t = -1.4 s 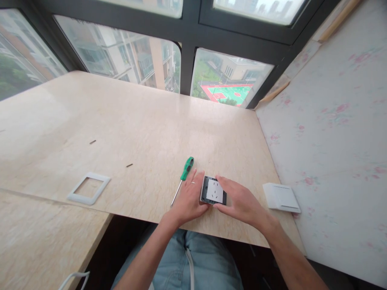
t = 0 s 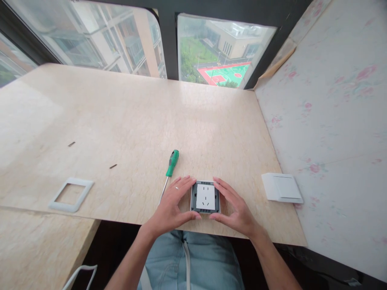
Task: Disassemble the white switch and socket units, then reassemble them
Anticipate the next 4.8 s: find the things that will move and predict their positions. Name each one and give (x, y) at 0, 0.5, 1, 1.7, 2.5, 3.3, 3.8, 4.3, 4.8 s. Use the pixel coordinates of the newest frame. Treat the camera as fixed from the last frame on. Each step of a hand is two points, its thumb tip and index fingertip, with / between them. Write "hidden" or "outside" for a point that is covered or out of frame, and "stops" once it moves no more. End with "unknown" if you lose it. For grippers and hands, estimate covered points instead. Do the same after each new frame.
small screw: (113, 166) (113, 166) (113, 166) (113, 166) (113, 166) (113, 166) (113, 166) (115, 169) (117, 177)
left hand: (201, 218)/(197, 179) (200, 217)/(195, 179) (201, 218)/(195, 179) (201, 220)/(195, 179) (201, 221)/(194, 178) (97, 184)/(100, 178) (108, 170)/(113, 172) (110, 172)/(110, 175) (120, 178)/(120, 180)
right hand: (210, 215)/(213, 183) (211, 217)/(214, 183) (211, 216)/(214, 184) (210, 216)/(213, 185) (218, 213)/(221, 180) (230, 196)/(230, 193) (230, 193)/(235, 190) (228, 193)/(232, 191) (228, 192)/(231, 191)

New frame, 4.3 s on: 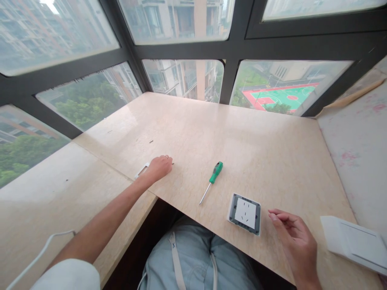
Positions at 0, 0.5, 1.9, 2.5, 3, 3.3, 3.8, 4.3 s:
small screw: (173, 164) (177, 169) hidden hidden hidden hidden hidden (236, 205)
left hand: (170, 165)/(170, 167) (180, 170)/(179, 172) (236, 205)/(243, 206) (238, 205)/(244, 207) (237, 206)/(243, 208) (237, 206)/(243, 208) (236, 205)/(242, 206) (235, 209)/(239, 200)
right hand: (272, 215)/(276, 217) (271, 215)/(275, 216) (272, 215)/(272, 218) (271, 215)/(271, 217) (250, 230)/(256, 203) stops

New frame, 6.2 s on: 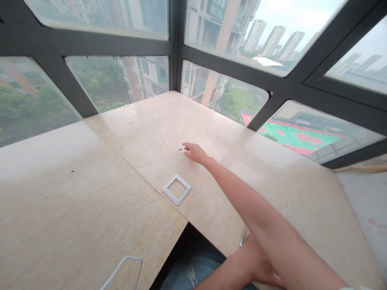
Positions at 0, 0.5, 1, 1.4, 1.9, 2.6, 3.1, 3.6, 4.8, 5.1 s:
white socket module with grey frame: hidden hidden (300, 275) (304, 269) (305, 268) (307, 268) stops
small screw: (181, 150) (206, 163) (245, 184) (298, 212) (324, 271) (314, 271) (314, 272) hidden hidden hidden

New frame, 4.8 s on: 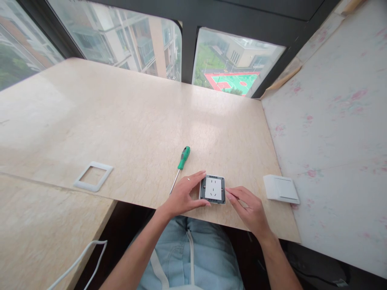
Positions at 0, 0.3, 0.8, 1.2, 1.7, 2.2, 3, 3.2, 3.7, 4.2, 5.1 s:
green-handled screwdriver: (181, 165) (181, 165) (181, 165) (175, 155) (225, 163) (227, 174) (218, 176) (220, 177) stops
right hand: (230, 195)/(224, 191) (233, 191)/(230, 187) (181, 151)/(189, 146) (174, 144)/(182, 139) (229, 160)/(237, 145) (227, 177)/(232, 161) (220, 184)/(216, 155) (226, 182)/(219, 161) (216, 188)/(216, 167) (218, 182)/(225, 170) (231, 182)/(224, 158)

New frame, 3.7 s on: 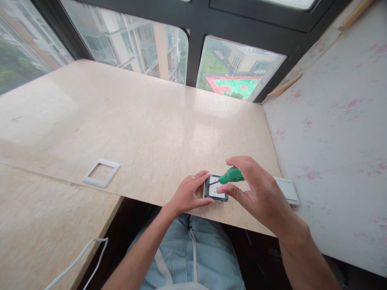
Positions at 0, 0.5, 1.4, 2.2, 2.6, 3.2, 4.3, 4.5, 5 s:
right hand: (223, 184)/(223, 165) (225, 178)/(231, 168) (236, 179)/(231, 157) (230, 178)/(233, 160) (228, 182)/(228, 165) (228, 176)/(232, 161) (232, 180)/(226, 160) (222, 173)/(231, 163) (231, 182)/(222, 161)

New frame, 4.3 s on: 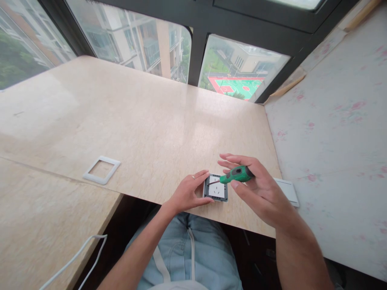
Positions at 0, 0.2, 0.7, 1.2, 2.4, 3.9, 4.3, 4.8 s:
green-handled screwdriver: (229, 177) (230, 173) (223, 176) (230, 177) (228, 175) (256, 180) (277, 192) (305, 218)
right hand: (232, 180)/(227, 160) (222, 172)/(231, 162) (232, 181)/(223, 160) (238, 179)/(231, 154) (236, 174)/(228, 152) (258, 171)/(271, 169) (285, 182)/(294, 181) (323, 203)/(320, 206)

